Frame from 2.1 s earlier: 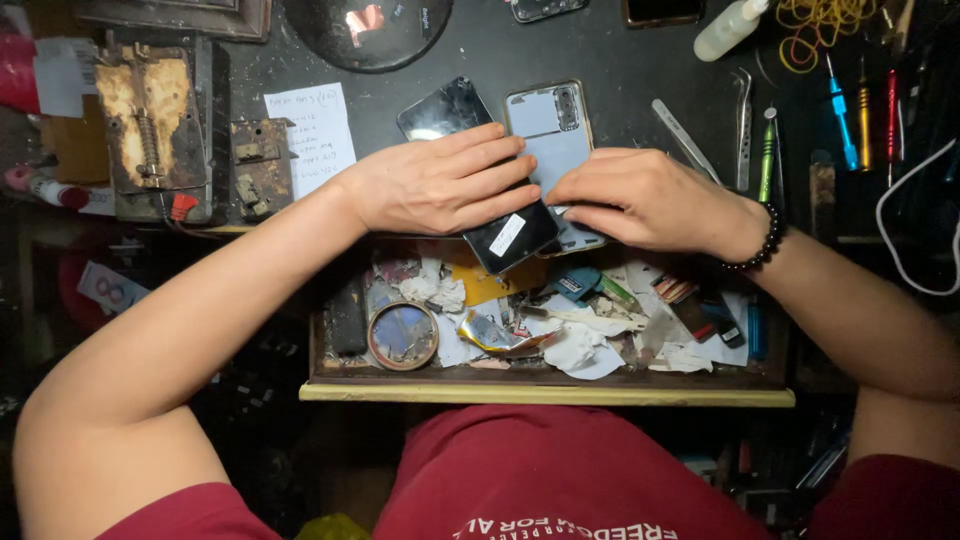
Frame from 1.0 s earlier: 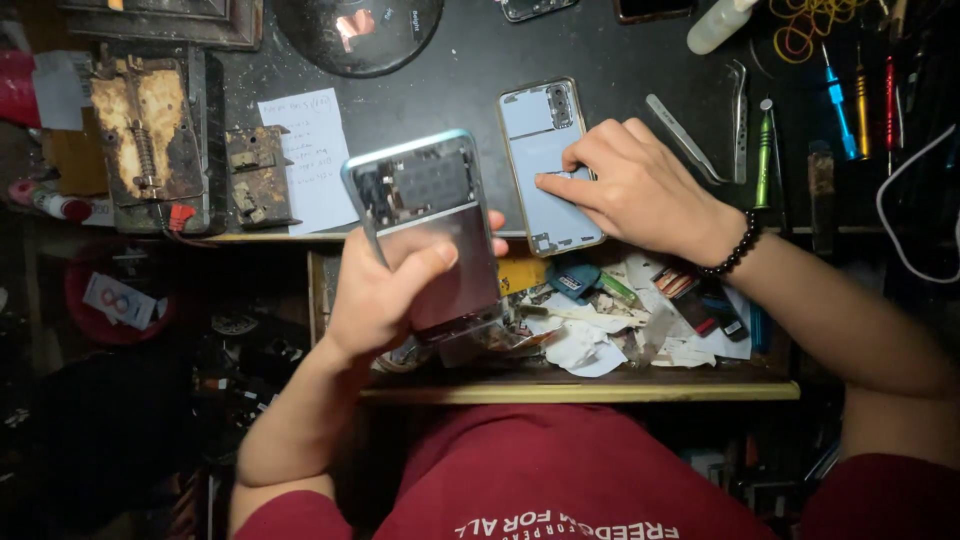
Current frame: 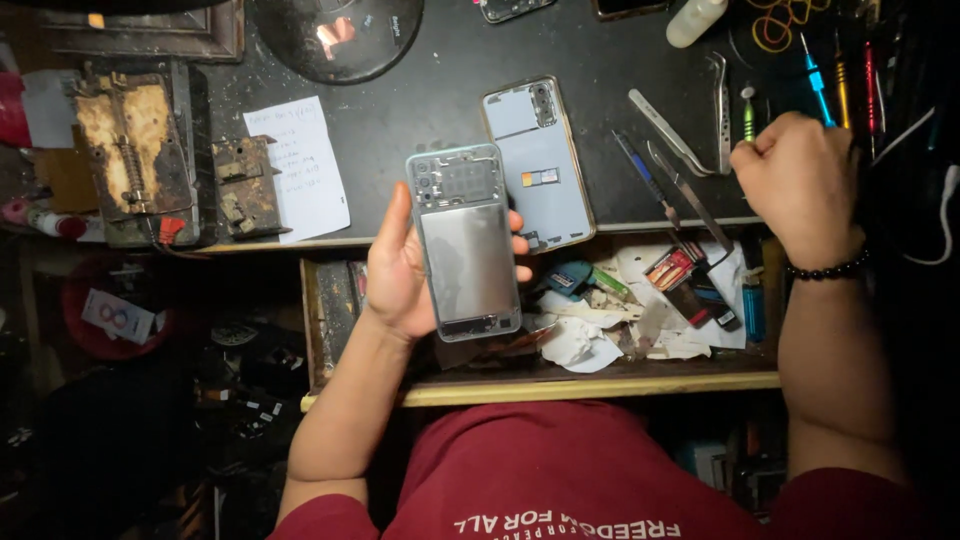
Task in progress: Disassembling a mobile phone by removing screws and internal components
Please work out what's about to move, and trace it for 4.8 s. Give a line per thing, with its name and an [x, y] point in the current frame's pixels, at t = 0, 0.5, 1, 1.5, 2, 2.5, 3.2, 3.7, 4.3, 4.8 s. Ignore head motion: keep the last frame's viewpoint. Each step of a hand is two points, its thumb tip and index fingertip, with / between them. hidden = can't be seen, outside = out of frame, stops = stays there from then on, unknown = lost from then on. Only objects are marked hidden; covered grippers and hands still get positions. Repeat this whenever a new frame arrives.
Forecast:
opened smartphone body: [465, 241] [477, 253] [471, 258] [471, 260] [480, 270] [482, 273] [477, 271] stops
green screwdriver: [749, 132] [630, 201] [479, 206] [473, 207] [498, 213] [490, 209] [473, 206] [474, 204] [483, 201] [474, 198]
left hand: [401, 185]/[503, 199] [428, 192]/[516, 197] [417, 187]/[492, 169] [418, 191]/[494, 170] [436, 204]/[505, 185] [441, 208]/[506, 198] [435, 209]/[499, 192] [427, 203]/[492, 183] stops
right hand: [741, 149]/[758, 165] [632, 205]/[623, 175] [516, 209]/[498, 191] [513, 210]/[498, 192] [534, 225]/[547, 212] [510, 220]/[567, 227] [520, 221]/[506, 191] [492, 196]/[538, 206] [494, 221]/[540, 187] [489, 210]/[531, 188]

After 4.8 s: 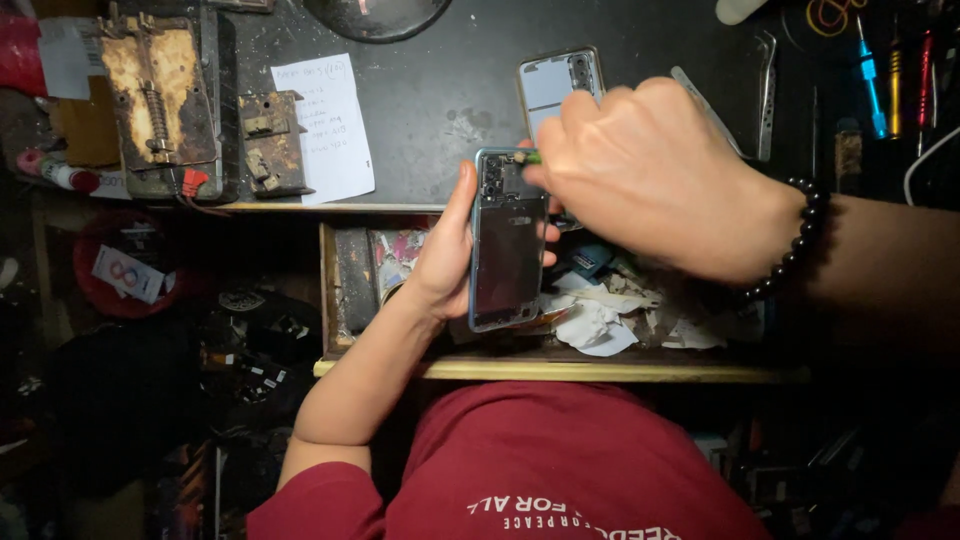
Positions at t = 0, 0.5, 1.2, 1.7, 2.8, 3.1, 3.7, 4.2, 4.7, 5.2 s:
green screwdriver: [533, 158] [526, 154] [634, 121] [705, 99] [539, 187] [537, 188] [540, 196] [536, 194] [526, 192] [521, 186]
left hand: [466, 166]/[538, 158] [461, 163]/[545, 179] [439, 153]/[539, 175] [444, 155]/[537, 166] [455, 163]/[544, 183] [454, 162]/[542, 181] [465, 176]/[555, 200] [467, 173]/[551, 190] [463, 168]/[542, 181] [458, 166]/[534, 184]
right hand: [533, 178]/[580, 157] [564, 148]/[576, 159] [601, 146]/[617, 142] [587, 148]/[603, 154] [553, 202]/[560, 178] [545, 210]/[558, 180] [548, 206]/[590, 224] [552, 238]/[587, 227] [533, 199]/[578, 196] [566, 177]/[576, 200]

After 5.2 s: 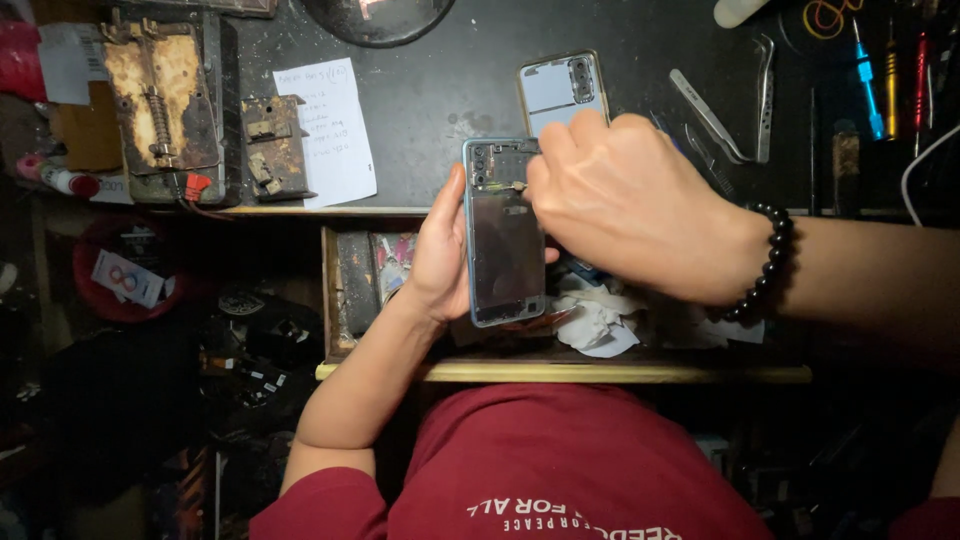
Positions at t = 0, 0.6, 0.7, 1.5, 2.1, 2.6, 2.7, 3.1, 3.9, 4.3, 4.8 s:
green screwdriver: [523, 187] hidden hidden hidden [710, 80] [810, 56] [832, 62] [804, 114] hidden hidden [792, 129]
curved silver tweezers: [706, 114] [706, 114] [706, 114] [706, 114] [706, 114] [706, 114] [706, 114] [706, 114] [711, 107] [777, 97] [627, 194]
left hand: [460, 168]/[535, 186] [458, 166]/[543, 196] [458, 166]/[542, 194] [454, 163]/[539, 170] [454, 164]/[542, 173] [456, 162]/[543, 169] [458, 163]/[546, 168] [461, 161]/[549, 170] [460, 164]/[549, 172] [461, 163]/[553, 172] [469, 164]/[557, 174]
right hand: [568, 178]/[578, 202] [569, 164]/[571, 186] [568, 169]/[581, 198] [606, 147]/[612, 139] [585, 132]/[600, 132] [796, 64]/[816, 40] [816, 70]/[833, 65] [805, 116]/[813, 109] [706, 123]/[724, 104] [773, 92]/[810, 35] [610, 206]/[610, 187]

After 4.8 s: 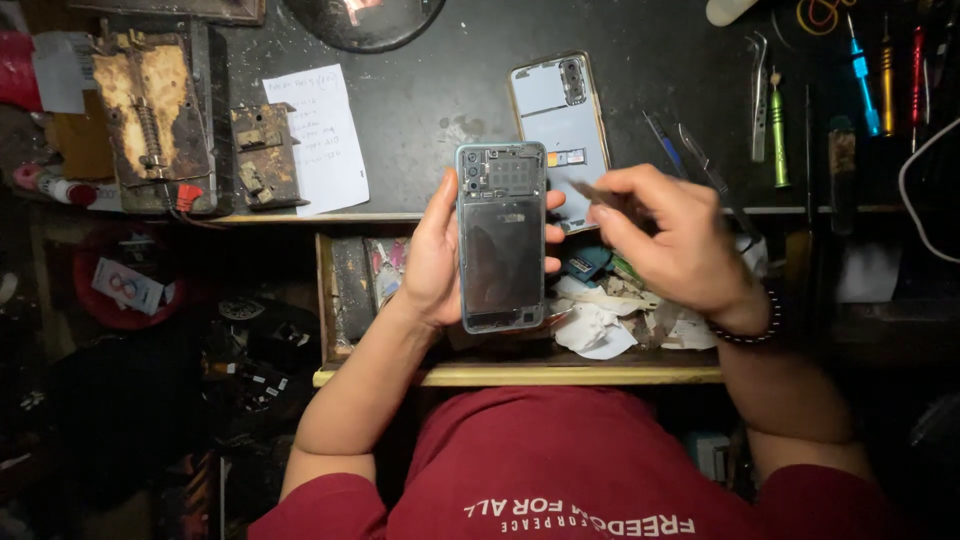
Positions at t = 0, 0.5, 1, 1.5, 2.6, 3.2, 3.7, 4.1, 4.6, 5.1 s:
curved silver tweezers: [607, 202] [560, 200] [558, 201] [565, 200] [564, 205] [565, 198] [614, 153] [642, 172] [541, 199] [626, 193]
small dark metal bracket: hidden hidden hidden [505, 198] [505, 200] [512, 195] [567, 141] stops
left hand: [455, 171]/[544, 180] [459, 174]/[550, 194] [460, 176]/[549, 192] [462, 177]/[550, 198] [461, 181]/[546, 205] [460, 174]/[546, 191] [446, 173]/[531, 175] [447, 173]/[535, 178] [459, 174]/[542, 190] [457, 173]/[543, 184]
right hand: [596, 211]/[595, 192] [574, 212]/[560, 189] [571, 208]/[559, 191] [573, 208]/[563, 197] [576, 206]/[562, 193] [576, 209]/[566, 189] [625, 162]/[616, 149] [629, 172]/[617, 148] [564, 207]/[544, 189] [606, 192]/[598, 175]

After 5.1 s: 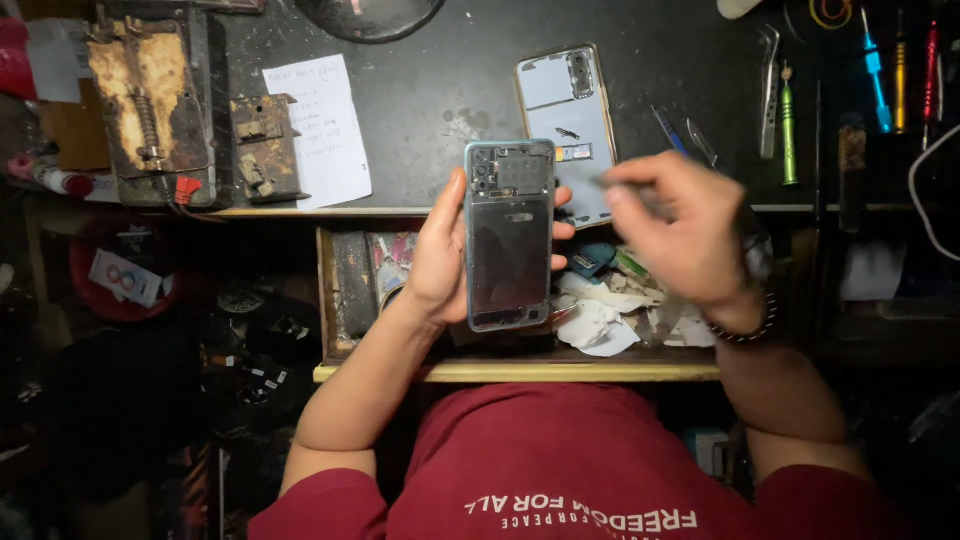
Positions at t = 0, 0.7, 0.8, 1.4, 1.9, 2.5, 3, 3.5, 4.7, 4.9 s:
green screwdriver: [787, 129] [787, 129] [787, 129] [790, 110] [819, 101] [590, 209] [572, 214] [565, 210] [557, 200] [543, 194]
curved silver tweezers: [638, 192] [741, 95] [741, 95] [725, 114] stops
left hand: [461, 170]/[548, 181] [458, 179]/[545, 176] [458, 179]/[545, 173] [456, 178]/[544, 173] [456, 174]/[545, 172] [454, 175]/[540, 183] [450, 176]/[536, 178] [452, 178]/[539, 181] [455, 193]/[527, 179] [451, 189]/[528, 183]
right hand: [614, 190]/[606, 172] [727, 107]/[738, 107] [730, 105]/[746, 93] [775, 130]/[794, 143] [839, 125]/[834, 115] [609, 207]/[582, 189] [607, 210]/[579, 194] [602, 210]/[578, 194] [565, 210]/[601, 195] [600, 193]/[591, 195]

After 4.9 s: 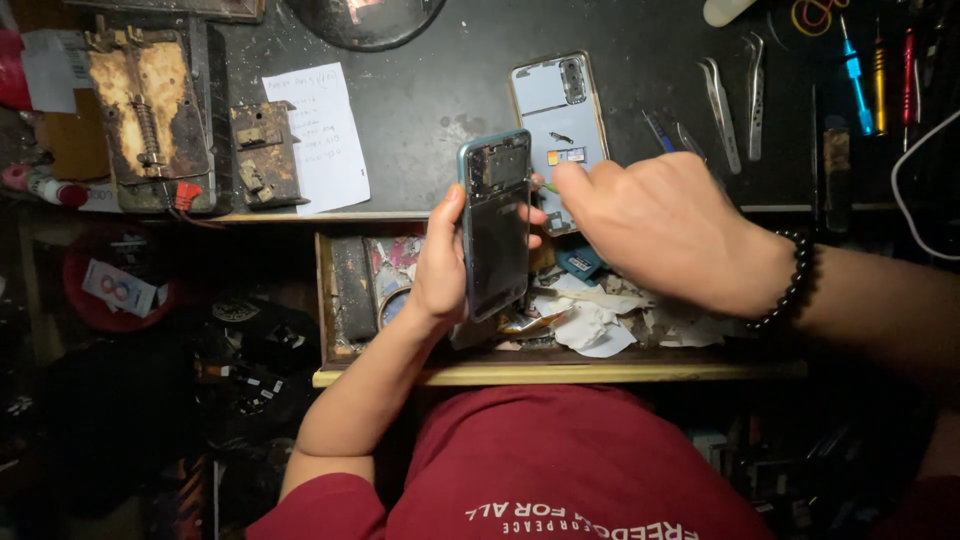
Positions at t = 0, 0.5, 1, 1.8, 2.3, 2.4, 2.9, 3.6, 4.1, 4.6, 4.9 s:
green screwdriver: [552, 187] [549, 185] [541, 180] [560, 171] [689, 128] [714, 120] [726, 113] [560, 152] [524, 153] [512, 158] [529, 168]
left hand: [456, 189]/[530, 183] [456, 179]/[534, 194] [450, 177]/[533, 181] [454, 176]/[531, 173] [448, 172]/[525, 163] [450, 171]/[526, 162] [452, 173]/[529, 167] [458, 174]/[538, 175] [460, 177]/[538, 175] [466, 179]/[495, 134] [479, 185]/[504, 141]
right hand: [602, 192]/[593, 193] [578, 178]/[596, 194] [577, 171]/[584, 182] [558, 171]/[606, 178] [585, 165]/[597, 141] [588, 159]/[605, 152] [595, 141]/[614, 138] [577, 162]/[568, 141] [546, 162]/[534, 142] [532, 171]/[518, 140] [548, 179]/[578, 192]

